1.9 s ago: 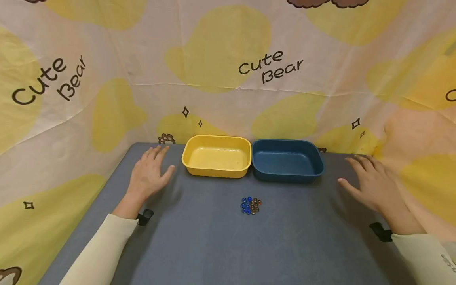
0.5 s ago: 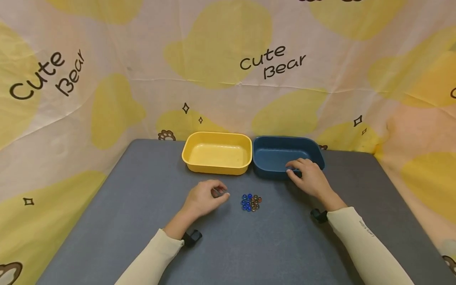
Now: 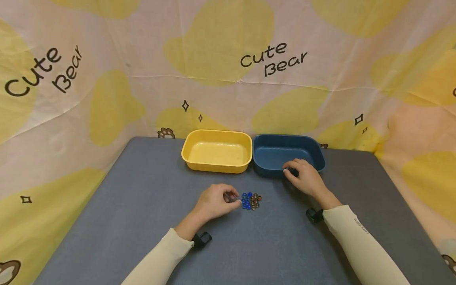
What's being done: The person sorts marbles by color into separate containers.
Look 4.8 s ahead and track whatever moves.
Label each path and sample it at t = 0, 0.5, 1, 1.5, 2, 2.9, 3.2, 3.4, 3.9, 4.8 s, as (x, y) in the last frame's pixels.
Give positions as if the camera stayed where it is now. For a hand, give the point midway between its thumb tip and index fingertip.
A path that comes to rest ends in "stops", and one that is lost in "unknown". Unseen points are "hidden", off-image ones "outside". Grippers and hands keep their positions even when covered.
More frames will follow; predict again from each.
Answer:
blue glass marble: (244, 207) (244, 207) (244, 206) (244, 205) (244, 204) (232, 171) (230, 160) (228, 154) (223, 145) (222, 151)
left hand: (237, 202) (241, 204) (241, 205) (242, 207) (241, 207) (229, 175) (226, 163) (225, 156) (220, 148) (218, 154)

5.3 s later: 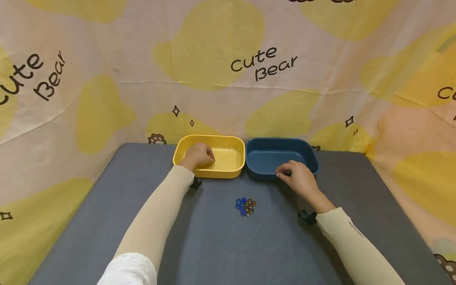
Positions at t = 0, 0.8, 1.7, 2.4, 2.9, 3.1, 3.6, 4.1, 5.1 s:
left hand: (211, 161) (210, 157) (209, 162) (222, 184) (231, 199) (233, 204) stops

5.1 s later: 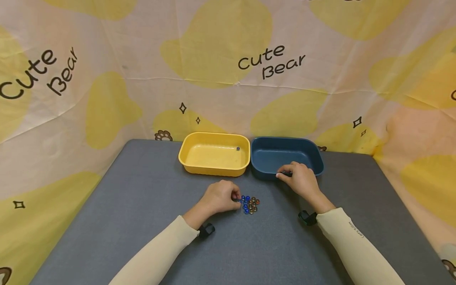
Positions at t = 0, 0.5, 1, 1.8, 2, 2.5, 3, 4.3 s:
blue glass marble: (240, 201) (235, 192) (232, 183) (226, 162) (224, 160) (219, 155) hidden hidden
left hand: (237, 204) (233, 195) (230, 185) (224, 165) (222, 163) (218, 157) (217, 155) (217, 152)

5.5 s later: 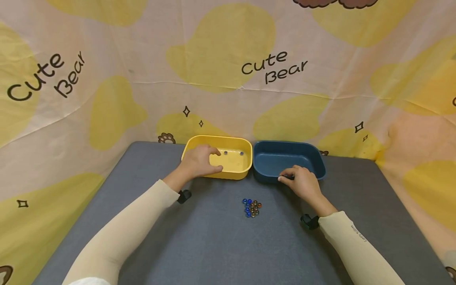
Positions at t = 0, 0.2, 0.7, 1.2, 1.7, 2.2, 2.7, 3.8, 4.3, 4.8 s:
blue glass marble: (244, 201) (244, 201) (244, 201) (244, 201) (244, 201) (244, 201) (245, 200) (245, 199) (242, 194) (237, 183)
left hand: (218, 162) (219, 165) (226, 174) (234, 183) (240, 193) (242, 200) (242, 201) (242, 202) (240, 197) (235, 186)

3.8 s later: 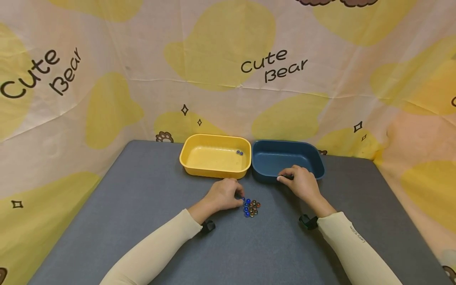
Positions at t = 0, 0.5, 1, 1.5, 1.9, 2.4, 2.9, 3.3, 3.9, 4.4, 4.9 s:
blue glass marble: (244, 199) (241, 194) (236, 182) (230, 172) (227, 162) (224, 155) (225, 156) hidden hidden hidden (239, 152)
left hand: (240, 201) (238, 196) (233, 185) (226, 172) (223, 163) (219, 157) (220, 158) (219, 160) (218, 160) (219, 158) (217, 156)

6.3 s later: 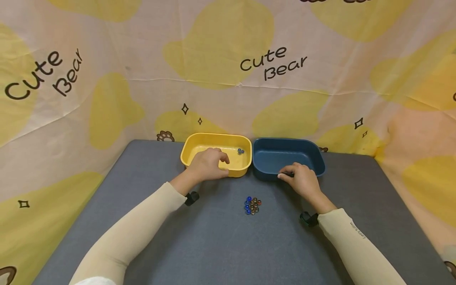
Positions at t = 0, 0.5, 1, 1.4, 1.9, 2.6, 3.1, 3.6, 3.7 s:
left hand: (225, 168) (232, 184) (241, 204) (245, 211) (246, 211) (245, 212) (246, 213) (243, 209) (243, 206)

